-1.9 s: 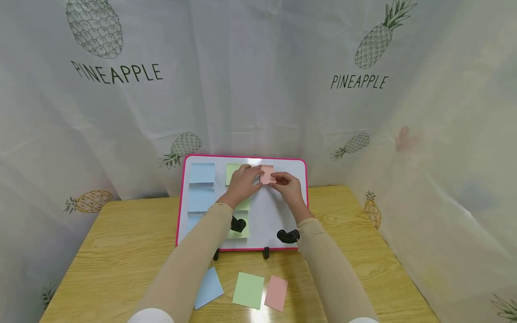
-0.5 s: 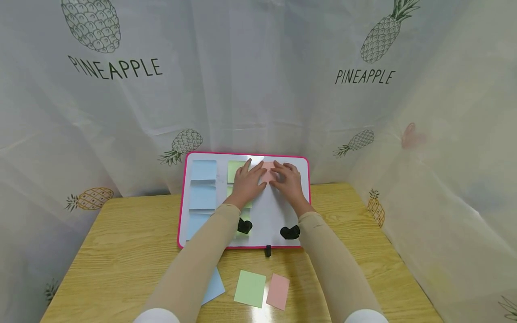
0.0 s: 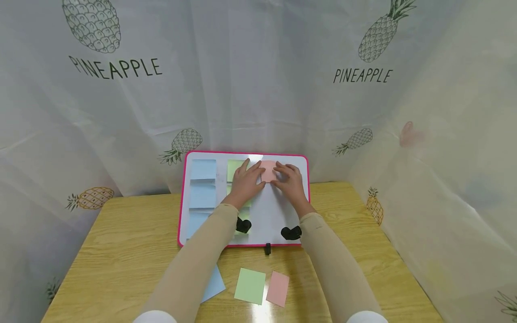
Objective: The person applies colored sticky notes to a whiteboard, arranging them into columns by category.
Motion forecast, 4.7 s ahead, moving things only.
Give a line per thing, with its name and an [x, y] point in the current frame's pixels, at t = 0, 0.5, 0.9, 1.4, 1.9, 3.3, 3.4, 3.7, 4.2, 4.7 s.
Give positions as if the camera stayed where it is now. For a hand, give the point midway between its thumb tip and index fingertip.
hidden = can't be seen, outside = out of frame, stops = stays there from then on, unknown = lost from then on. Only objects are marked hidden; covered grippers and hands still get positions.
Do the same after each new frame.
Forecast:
left hand: [266, 176] [267, 183] [270, 196] [275, 219] [280, 248] [276, 290] stops
right hand: [274, 175] [276, 181] [279, 195] [281, 222] [282, 252] [283, 301] [283, 301] [284, 301] [282, 301] [286, 304]

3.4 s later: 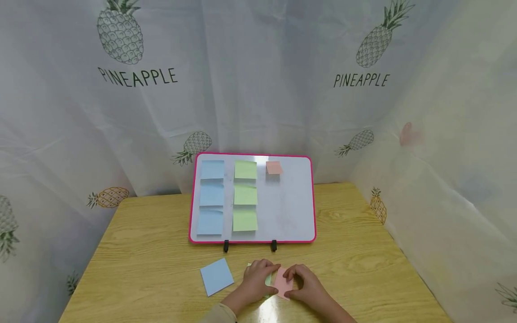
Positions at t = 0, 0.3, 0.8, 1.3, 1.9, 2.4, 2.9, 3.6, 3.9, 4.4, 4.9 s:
pink sticky note: [282, 282] [282, 282] [283, 283] [284, 280] [284, 275] [285, 270] [288, 266] [290, 264] [290, 262] [291, 258] [295, 253]
right hand: [289, 292] [289, 292] [288, 292] [291, 295] [291, 284] [295, 276] [296, 268] [292, 269] [293, 267] [294, 260] [300, 253]

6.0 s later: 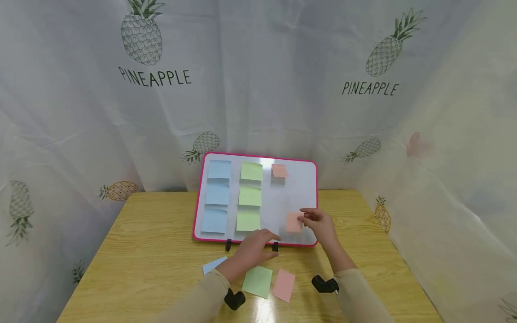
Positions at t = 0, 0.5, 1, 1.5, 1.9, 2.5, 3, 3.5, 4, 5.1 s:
pink sticky note: [295, 222] [285, 196] [283, 194] [283, 196] stops
left hand: [281, 252] [268, 214] [261, 204] [261, 202] [266, 201] [276, 201] [280, 202] [279, 203] [278, 204] [276, 221]
right hand: [301, 217] [295, 202] [290, 204] [289, 205] [287, 205] [285, 205] [283, 203] [282, 201] [285, 202] [288, 221]

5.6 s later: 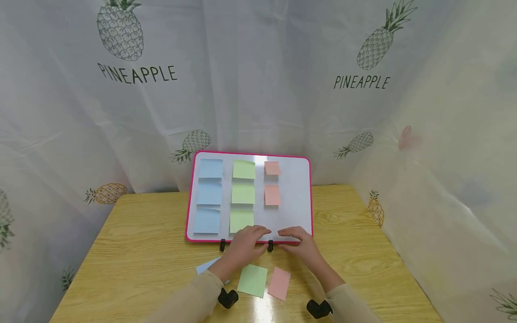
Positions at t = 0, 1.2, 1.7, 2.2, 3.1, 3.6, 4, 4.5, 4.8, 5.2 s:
pink sticky note: [279, 284] [279, 284] [279, 284] [278, 282] [280, 273] [283, 270] [286, 267] [285, 264] [285, 262] [286, 259]
left hand: [271, 243] [277, 289] [277, 284] [277, 283] [275, 292] [278, 288] stops
right hand: [281, 243] [283, 290] [283, 291] [281, 293] [285, 280] [288, 277] [291, 271] [291, 264] [292, 261] [293, 257]

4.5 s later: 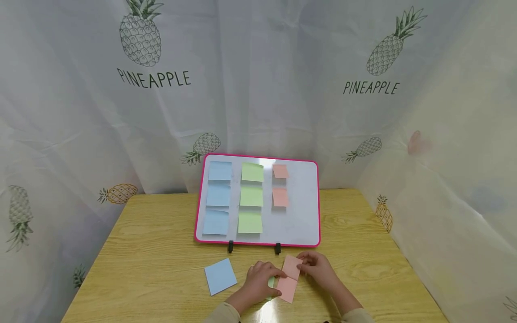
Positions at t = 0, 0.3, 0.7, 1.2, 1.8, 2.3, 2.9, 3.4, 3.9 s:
pink sticky note: [292, 266] [293, 264] [294, 261] [295, 259] [298, 244] [290, 231] [284, 223] [282, 223] [280, 226]
left hand: [287, 291] [288, 291] [288, 291] [287, 292] [287, 291] [284, 263] [272, 233] [277, 232] [278, 232]
right hand: [299, 266] [300, 263] [301, 260] [303, 257] [305, 240] [301, 230] [290, 231] [286, 233] [285, 233]

